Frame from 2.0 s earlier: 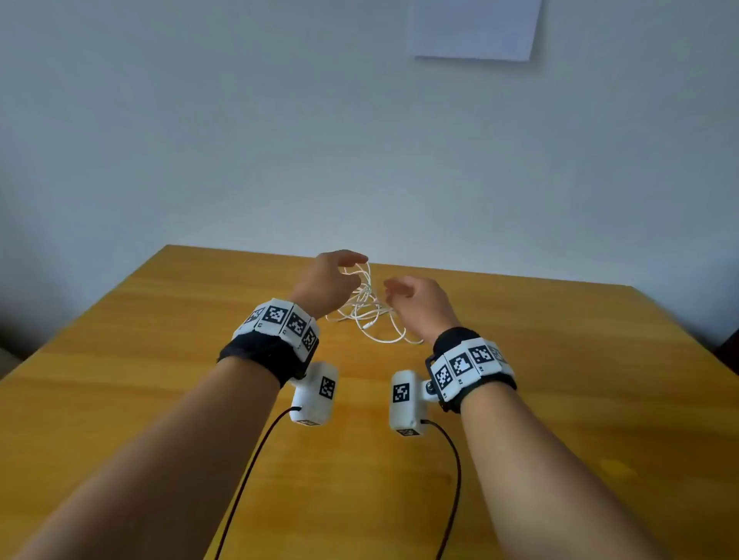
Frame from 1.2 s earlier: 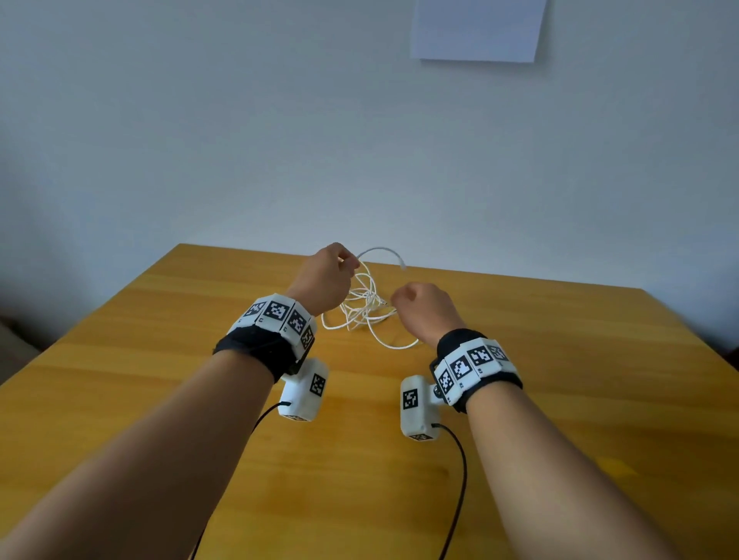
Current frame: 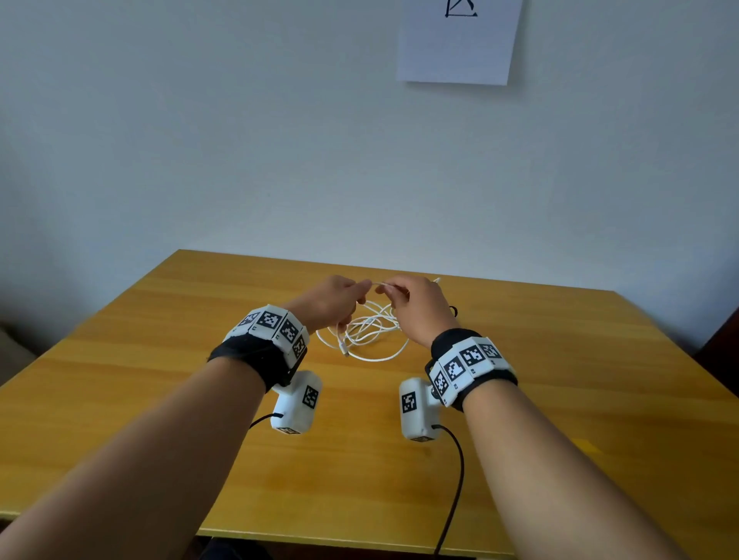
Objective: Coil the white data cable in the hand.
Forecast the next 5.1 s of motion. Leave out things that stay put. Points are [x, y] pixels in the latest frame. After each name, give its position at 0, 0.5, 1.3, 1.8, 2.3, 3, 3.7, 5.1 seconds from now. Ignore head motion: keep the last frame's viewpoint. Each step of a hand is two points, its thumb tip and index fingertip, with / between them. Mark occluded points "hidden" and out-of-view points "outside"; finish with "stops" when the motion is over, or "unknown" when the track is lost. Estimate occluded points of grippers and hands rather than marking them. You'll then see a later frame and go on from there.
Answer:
white data cable: [369, 326] [379, 332] [363, 334] [363, 341] [370, 338] [403, 305] [390, 336] [381, 325]
left hand: [368, 278]/[361, 307] [382, 289]/[357, 307] [342, 207]/[357, 198] [383, 258]/[387, 240] [373, 292]/[373, 319] [364, 262]/[334, 279] [367, 264]/[340, 285] [357, 304]/[367, 314]
right hand: [388, 283]/[377, 290] [387, 279]/[393, 304] [389, 325]/[384, 336] [378, 324]/[369, 328] [371, 318]/[371, 308] [418, 333]/[422, 308] [397, 294]/[393, 308] [378, 331]/[377, 319]

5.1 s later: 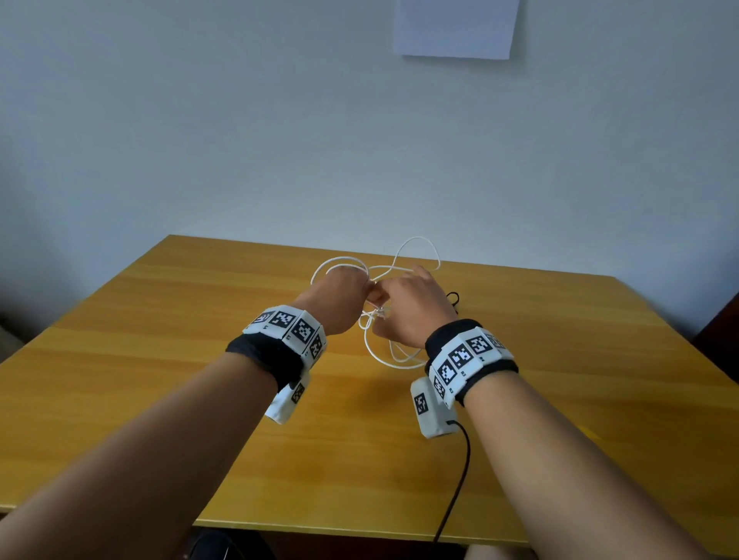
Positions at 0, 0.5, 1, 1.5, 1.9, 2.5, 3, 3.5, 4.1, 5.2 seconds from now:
white data cable: [376, 312] [371, 302] [395, 309] [411, 313] [391, 308] [389, 334] [369, 318] [375, 325] [373, 304] [372, 290]
left hand: [352, 290]/[363, 300] [344, 268]/[345, 293] [341, 260]/[336, 279] [335, 248]/[312, 254] [349, 244]/[333, 260] [374, 235]/[383, 267] [371, 254]/[384, 272] [362, 291]/[362, 311] [379, 316]/[352, 318] [384, 297]/[348, 294]
right hand: [374, 318]/[373, 305] [390, 315]/[394, 309] [429, 304]/[431, 306] [449, 309]/[449, 311] [393, 294]/[408, 286] [385, 310]/[385, 313] [372, 324]/[369, 326] [376, 332]/[376, 308] [386, 330]/[387, 277] [382, 285]/[386, 306]

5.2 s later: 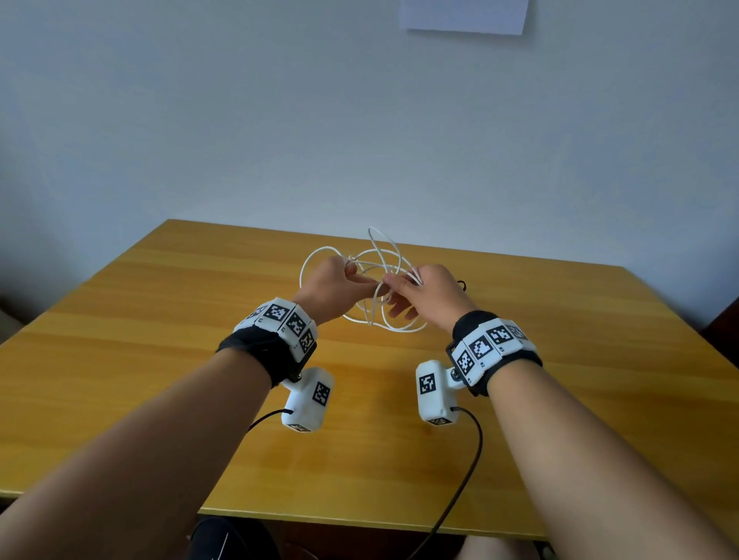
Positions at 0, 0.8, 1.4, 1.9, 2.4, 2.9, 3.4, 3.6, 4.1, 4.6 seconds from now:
white data cable: [375, 277] [380, 280] [395, 287] [386, 309] [353, 285] [366, 274] [362, 268] [357, 264] [344, 262] [355, 278]
left hand: [388, 285]/[350, 281] [373, 284]/[355, 289] [316, 263]/[300, 281] [336, 260]/[327, 286] [338, 259]/[326, 288] [341, 244]/[315, 252] [332, 224]/[310, 239] [337, 213]/[315, 229] [338, 214]/[356, 223] [350, 247]/[351, 277]
right hand: [386, 273]/[389, 294] [402, 286]/[409, 282] [434, 302]/[456, 307] [428, 291]/[426, 259] [331, 281]/[342, 297] [399, 228]/[392, 238] [387, 226]/[382, 233] [377, 240]/[375, 247] [345, 270]/[341, 260] [347, 271]/[348, 274]

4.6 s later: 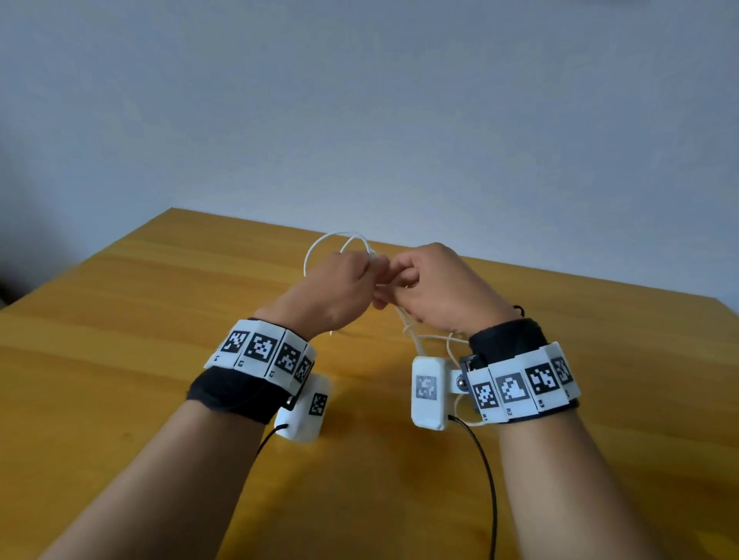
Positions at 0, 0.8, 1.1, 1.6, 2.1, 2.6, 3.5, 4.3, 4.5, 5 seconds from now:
white data cable: [387, 298] [456, 396] [488, 443] [444, 443] [437, 442] [457, 416] [466, 407] [446, 313] [417, 323] [461, 395]
left hand: [383, 256]/[381, 296] [480, 297]/[397, 368] [499, 303]/[436, 380] [447, 227]/[480, 273] [450, 244]/[462, 276] [453, 310]/[400, 351] [437, 265]/[400, 300] [472, 202]/[498, 260] [437, 208]/[486, 267] [420, 315]/[415, 351]
right hand: [376, 289]/[377, 292] [485, 295]/[464, 316] [493, 280]/[499, 297] [440, 322]/[442, 318] [417, 345]/[407, 357] [474, 322]/[474, 303] [505, 299]/[491, 314] [425, 327]/[449, 364] [423, 331]/[414, 350] [435, 335]/[448, 360]

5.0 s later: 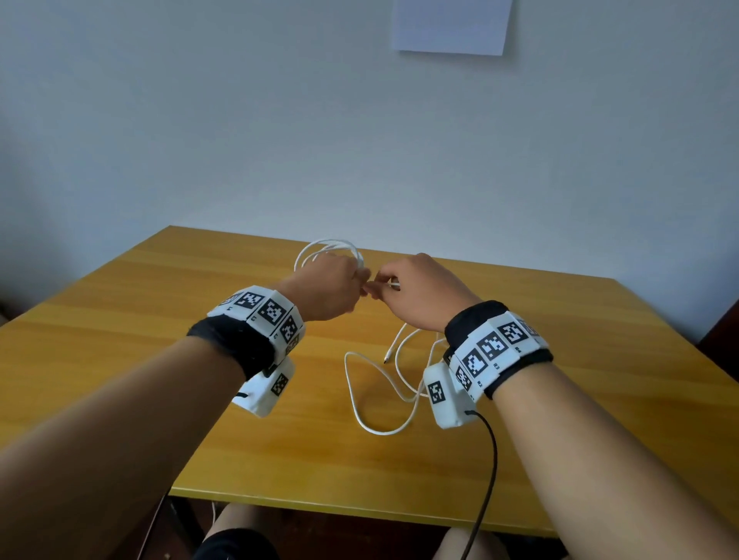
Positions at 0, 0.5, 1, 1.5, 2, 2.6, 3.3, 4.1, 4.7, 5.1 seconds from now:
white data cable: [387, 323] [398, 344] [383, 312] [368, 290] [374, 318] [384, 315] [405, 301] [378, 267] [349, 262] [336, 239]
left hand: [359, 274]/[357, 299] [387, 283]/[351, 292] [385, 237]/[346, 257] [355, 189]/[353, 225] [378, 226]/[370, 269] [358, 268]/[359, 271] [382, 253]/[334, 282] [341, 201]/[323, 232] [313, 182]/[326, 206] [358, 223]/[351, 267]
right hand: [365, 283]/[377, 301] [393, 259]/[390, 271] [382, 257]/[371, 274] [357, 270]/[355, 297] [353, 293]/[347, 275] [364, 290]/[374, 295] [393, 256]/[415, 286] [361, 275]/[376, 268] [349, 295]/[342, 304] [349, 284]/[349, 304]

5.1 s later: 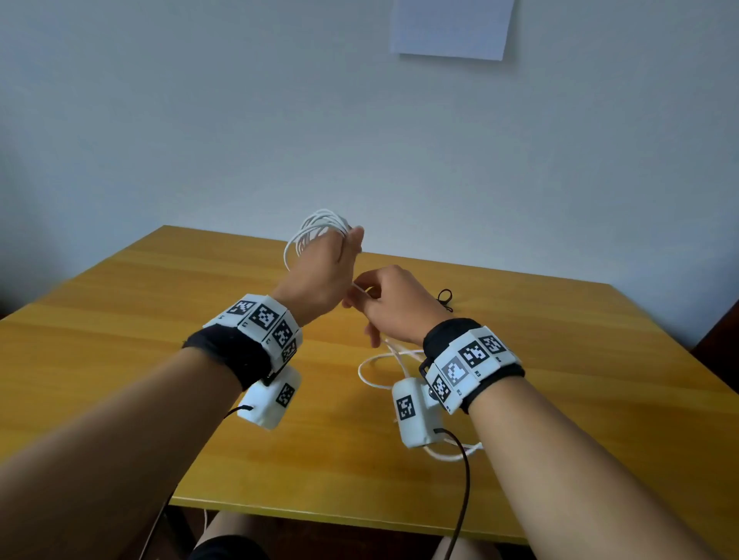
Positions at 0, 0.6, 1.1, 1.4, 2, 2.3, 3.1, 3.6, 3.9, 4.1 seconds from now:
white data cable: [335, 242] [332, 266] [369, 291] [365, 298] [353, 278] [345, 248] [360, 270] [349, 265] [363, 274] [360, 259]
left hand: [357, 226]/[349, 271] [366, 269]/[327, 301] [367, 278]/[326, 295] [366, 268]/[325, 277] [326, 197]/[297, 236] [292, 190]/[268, 228] [334, 220]/[306, 245] [308, 221]/[295, 246] [244, 222]/[261, 252] [214, 220]/[244, 246]
right hand: [347, 288]/[347, 308] [363, 296]/[373, 303] [383, 300]/[399, 302] [370, 291]/[391, 293] [401, 296]/[391, 307] [438, 328]/[435, 334] [413, 312]/[412, 288] [395, 324]/[376, 335] [424, 307]/[417, 315] [447, 310]/[445, 320]

